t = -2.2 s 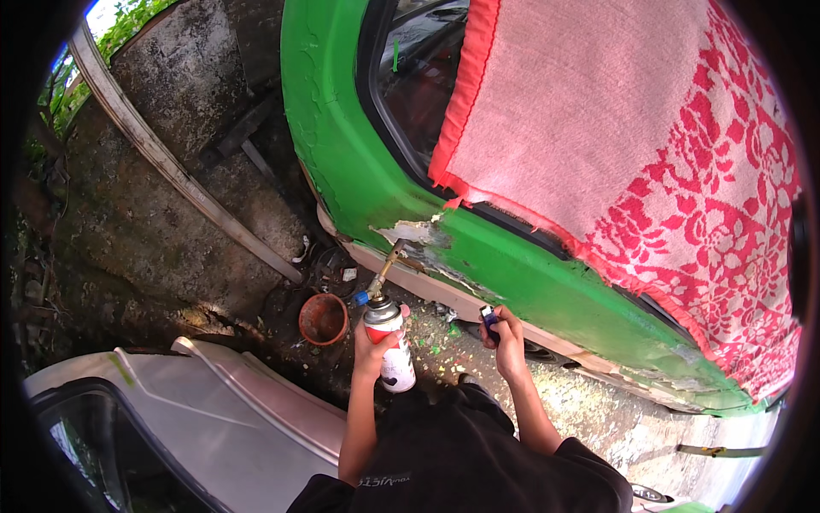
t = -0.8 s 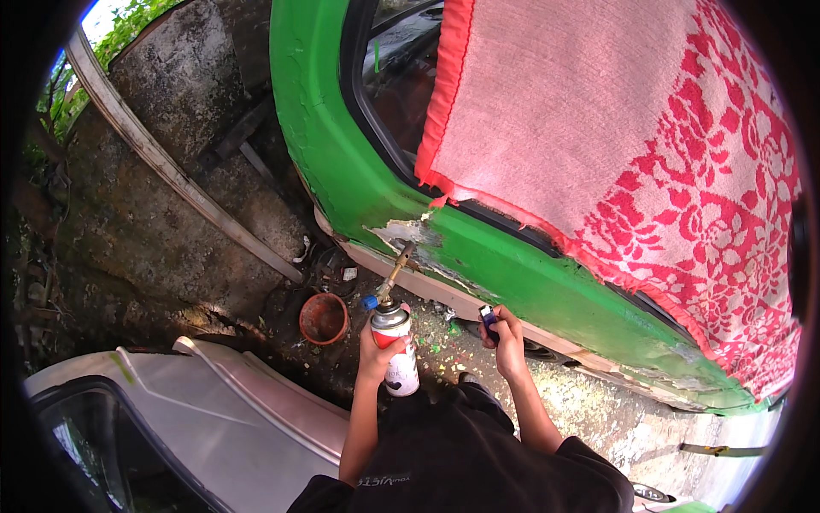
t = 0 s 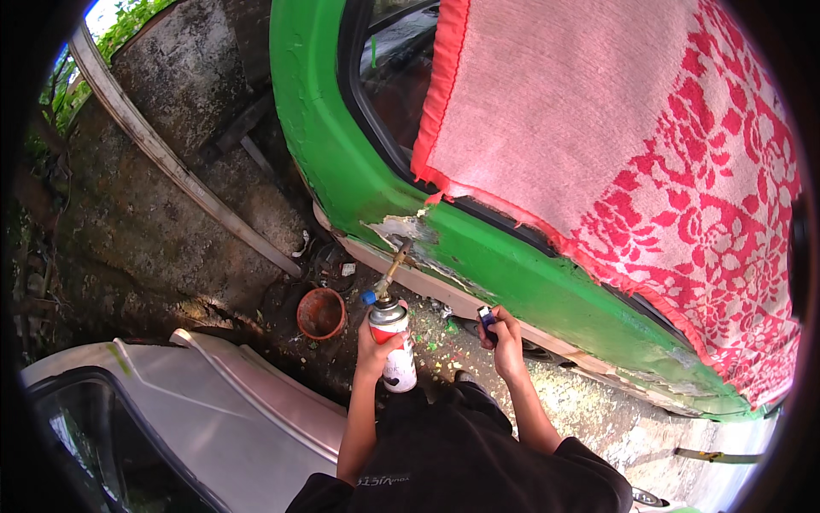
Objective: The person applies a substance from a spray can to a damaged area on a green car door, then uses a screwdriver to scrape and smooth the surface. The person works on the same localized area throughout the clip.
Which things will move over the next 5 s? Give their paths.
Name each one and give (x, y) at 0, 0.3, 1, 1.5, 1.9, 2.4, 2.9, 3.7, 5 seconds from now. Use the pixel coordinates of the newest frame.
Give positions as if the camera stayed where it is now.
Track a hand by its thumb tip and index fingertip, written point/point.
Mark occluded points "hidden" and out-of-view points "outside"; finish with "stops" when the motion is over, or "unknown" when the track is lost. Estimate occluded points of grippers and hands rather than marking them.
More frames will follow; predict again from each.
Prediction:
white and red gas can with torch nozzle: (392, 340) (397, 342) (390, 343) (402, 359) (421, 373) (420, 388) (389, 401) (374, 396) (546, 501)
blue lighter: (488, 321) (490, 320) (488, 322) (493, 327) (510, 338) (499, 343) (427, 380) (395, 367) (555, 428)
left hand: (406, 336)/(396, 308) (410, 339)/(402, 314) (401, 339)/(391, 320) (415, 355)/(407, 336) (434, 366)/(423, 351) (433, 380)/(415, 364) (402, 397)/(366, 388) (385, 397)/(352, 386) (554, 488)/(533, 500)
right hand: (491, 326)/(484, 320) (493, 326)/(485, 319) (491, 327)/(483, 321) (497, 332)/(490, 327) (513, 340)/(508, 336) (503, 345)/(498, 341) (408, 381)/(427, 380) (384, 369)/(401, 383) (550, 423)/(542, 420)

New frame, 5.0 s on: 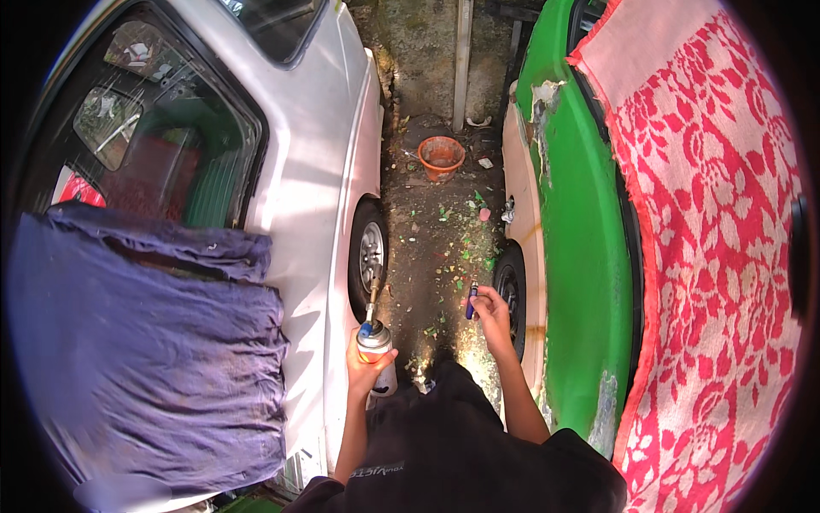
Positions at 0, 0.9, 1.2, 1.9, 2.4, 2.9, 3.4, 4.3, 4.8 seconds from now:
white and red gas can with torch nozzle: (377, 351) (345, 506) outside outside (293, 478) (299, 466) (286, 469) stops
blue lighter: (471, 301) (426, 479) (396, 502) (314, 487) (297, 457) (287, 456) stops
yellow-handled screwdriver: hidden (288, 436) (288, 436) (288, 436) (288, 436) (286, 434) (302, 425) (308, 436) (353, 490)
metal hammer with dark handle: hidden (282, 436) (282, 436) (282, 436) (282, 436) (282, 436) (282, 436) (284, 441) (304, 487)
left hand: (396, 353)/(376, 334) (360, 507)/(344, 490) outside outside/(283, 510) (288, 472)/(287, 470) (290, 461)/(292, 458) (283, 464)/(277, 463) (297, 448)/(297, 447) (317, 493)/(321, 495)
right hand: (473, 298)/(472, 292) (430, 469)/(433, 462) (396, 492)/(396, 485) (319, 483)/(317, 479) (301, 455)/(299, 450) (300, 441)/(300, 433) (314, 433)/(317, 430) (322, 441)/(320, 437) (373, 498)/(369, 492)

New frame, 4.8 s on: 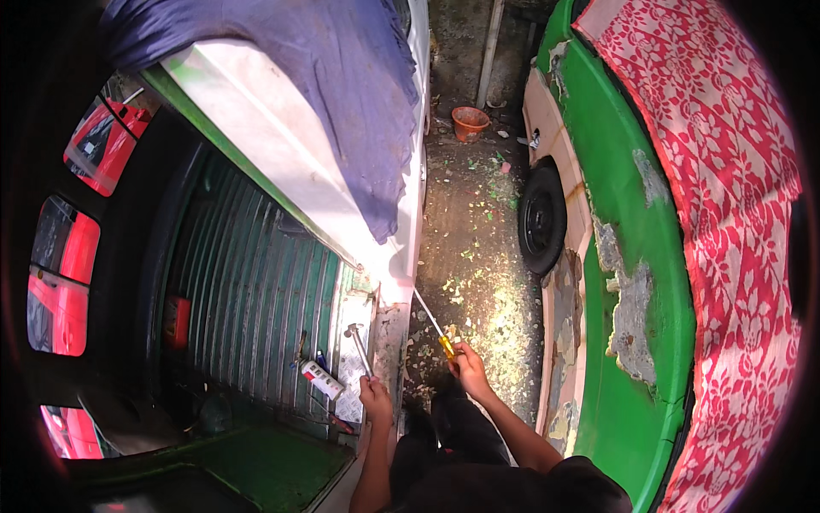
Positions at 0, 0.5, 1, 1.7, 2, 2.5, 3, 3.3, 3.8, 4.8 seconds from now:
yellow-handled screwdriver: (439, 333) (552, 276) (560, 209) (535, 119) (529, 110) (522, 78) (509, 70) (499, 73) (500, 75) (462, 109)
metal hammer with dark handle: (363, 357) (477, 274) (500, 204) (489, 117) (501, 103) (504, 69) (493, 57) (495, 57) (511, 63) (531, 87)
left hand: (374, 376)/(377, 381) (470, 294)/(459, 280) (497, 217)/(499, 220) (485, 121)/(483, 123) (491, 103)/(494, 111) (500, 71)/(504, 78) (492, 65)/(494, 71) (490, 65)/(489, 69) (500, 70)/(496, 75) (461, 99)/(461, 102)
right hand: (458, 354)/(450, 350) (549, 305)/(546, 297) (557, 236)/(555, 228) (538, 143)/(537, 139) (534, 131)/(534, 126) (531, 95)/(529, 91) (528, 85)/(522, 89) (524, 92)/(517, 94) (515, 76)/(508, 78) (535, 89)/(528, 100)

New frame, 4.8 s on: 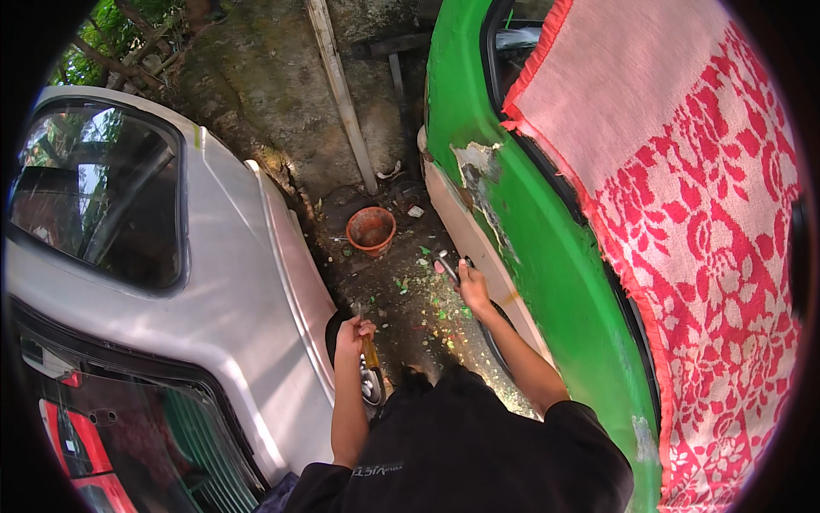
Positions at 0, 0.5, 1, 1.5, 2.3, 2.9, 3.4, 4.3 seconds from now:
yellow-handled screwdriver: (368, 344) (372, 310) (417, 259) (473, 231) (486, 226) (485, 228) (488, 217) (468, 227)
metal hammer with dark handle: (452, 273) (475, 289) (489, 296) (522, 295) (526, 293) (529, 285) (525, 288) (510, 275)
left hand: (357, 312)/(359, 319) (373, 294)/(377, 295) (414, 249)/(422, 264) (478, 220)/(482, 228) (490, 214)/(492, 224) (493, 214)/(493, 222) (492, 202)/(495, 216) (471, 217)/(475, 223)
right hand: (458, 258)/(452, 280) (469, 283)/(465, 285) (488, 296)/(481, 299) (523, 289)/(514, 287) (525, 291)/(517, 289) (529, 286)/(520, 284) (525, 290)/(517, 282) (511, 289)/(506, 280)

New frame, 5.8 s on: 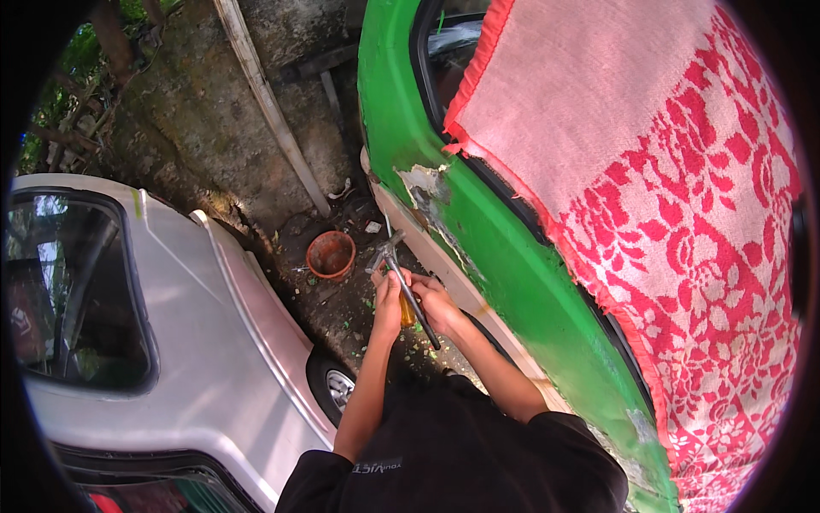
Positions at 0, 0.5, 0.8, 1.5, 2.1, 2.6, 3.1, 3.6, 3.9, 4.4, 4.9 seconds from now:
yellow-handled screwdriver: (400, 292) (448, 262) (455, 256) (449, 252) (449, 254) (445, 252) (439, 250) (434, 248) (437, 249) (444, 249) (450, 252)
metal hammer with dark handle: (407, 292) (370, 292) (373, 296) (359, 275) (370, 270) (367, 269) (366, 269) (366, 267) (366, 268) stops
left hand: (390, 270)/(409, 281) (350, 273)/(373, 283) (359, 280)/(378, 291) (350, 257)/(366, 271) (363, 248)/(375, 264) stops
right hand: (409, 281)/(401, 277) (443, 273)/(444, 271) (459, 277)/(460, 250) (453, 265)/(452, 249) (455, 270)/(455, 255) (452, 268)/(450, 253) (448, 269)/(448, 254) (444, 266)/(445, 252) (447, 267)/(446, 254) (457, 267)/(446, 257) (457, 261)/(451, 249)

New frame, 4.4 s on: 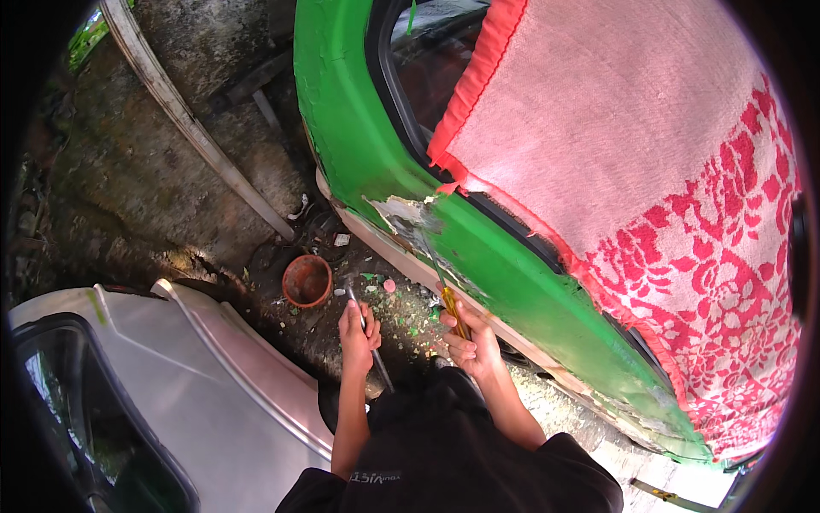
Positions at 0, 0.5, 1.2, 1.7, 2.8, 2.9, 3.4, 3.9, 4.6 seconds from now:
left hand: (351, 301)/(366, 315) (353, 307)/(369, 321) (352, 285)/(366, 301) stops
right hand: (463, 304)/(447, 294) (461, 298)/(449, 281) (452, 294)/(443, 279) (459, 294)/(448, 279) (462, 296)/(447, 294) (462, 295)/(444, 296) (455, 292)/(432, 287) (460, 296)/(438, 291) (444, 306)/(435, 306)

